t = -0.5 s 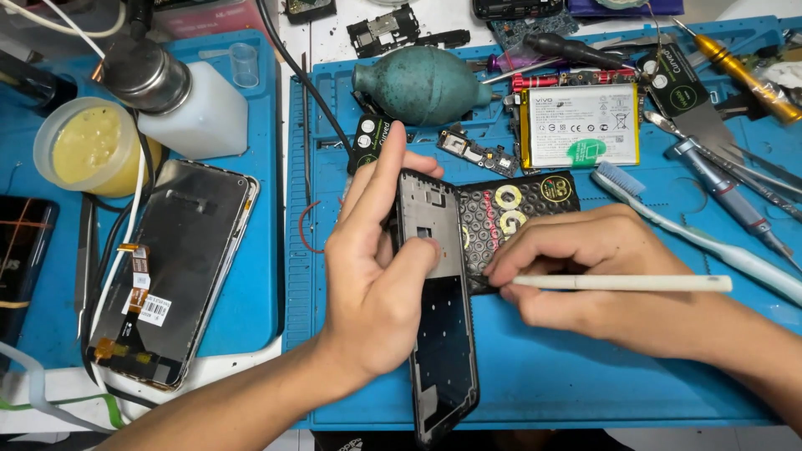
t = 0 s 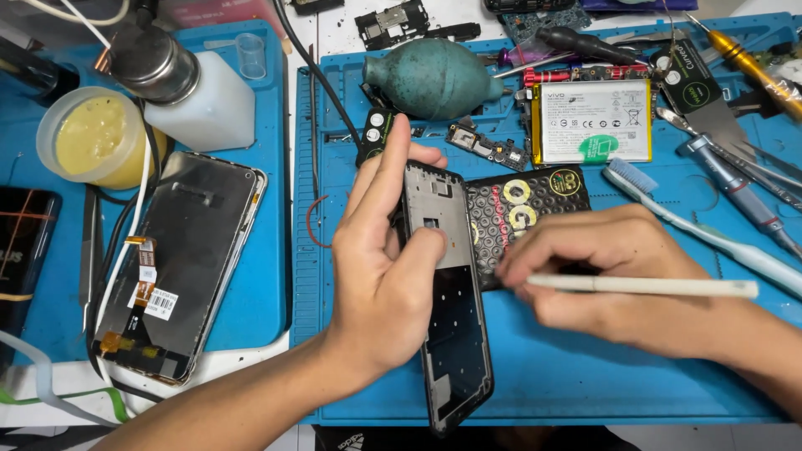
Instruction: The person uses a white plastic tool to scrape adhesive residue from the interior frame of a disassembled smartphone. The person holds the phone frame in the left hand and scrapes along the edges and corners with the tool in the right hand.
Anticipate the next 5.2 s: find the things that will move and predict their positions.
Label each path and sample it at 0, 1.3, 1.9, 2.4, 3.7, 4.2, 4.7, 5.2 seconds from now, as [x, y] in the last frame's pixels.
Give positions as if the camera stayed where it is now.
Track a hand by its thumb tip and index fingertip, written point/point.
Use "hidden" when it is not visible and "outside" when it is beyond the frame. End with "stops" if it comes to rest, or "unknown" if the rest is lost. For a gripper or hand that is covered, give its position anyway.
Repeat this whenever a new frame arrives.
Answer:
black and silver smartphone frame: [449, 297] [451, 297] [451, 297] [447, 310] [448, 314] stops
white pen-shaped scraping tool: [633, 286] [631, 280] [615, 270] [625, 267] [621, 273] [621, 281] [619, 273] [622, 279]
left hand: [425, 227]/[404, 120] [426, 227]/[406, 118] [426, 231]/[411, 120] [434, 245]/[443, 133] [441, 240]/[442, 134] [441, 242]/[442, 135] [440, 249]/[442, 140] [434, 250]/[433, 138]
right hand: [519, 290]/[507, 286] [514, 280]/[506, 273] [509, 270]/[499, 257] [513, 267]/[501, 254] [514, 275]/[505, 263] [519, 282]/[509, 276] [518, 275]/[508, 268] [517, 281]/[512, 279]

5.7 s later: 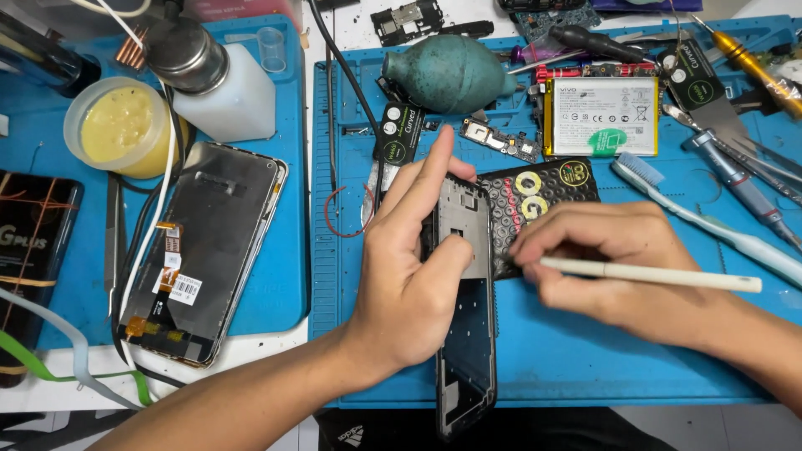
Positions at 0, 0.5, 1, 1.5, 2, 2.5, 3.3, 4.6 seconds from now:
white pen-shaped scraping tool: [640, 273] [636, 275] [641, 280] [637, 272] [642, 261] [634, 237] [621, 231] [630, 239]
right hand: [525, 281]/[524, 280] [532, 272]/[527, 268] [530, 272]/[526, 270] [532, 270]/[523, 263] [533, 266]/[525, 258] [531, 253]/[525, 249] [525, 234]/[516, 224] [529, 246]/[515, 237]

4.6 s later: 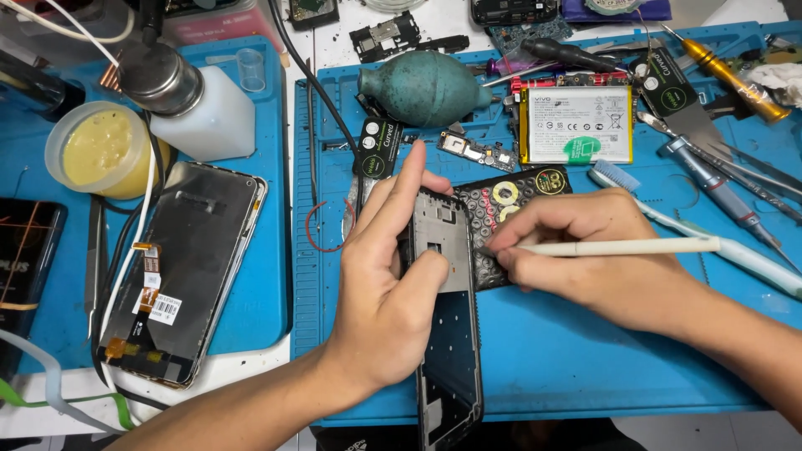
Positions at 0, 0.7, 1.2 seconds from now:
black and silver smartphone frame: [447, 314] [446, 309] [434, 303]
white pen-shaped scraping tool: [603, 248] [782, 174] [680, 183]
left hand: [428, 252]/[423, 144] [433, 249]/[406, 135] [445, 251]/[449, 160]
right hand: [506, 258]/[491, 249] [668, 194]/[720, 100] [683, 235]/[715, 187]

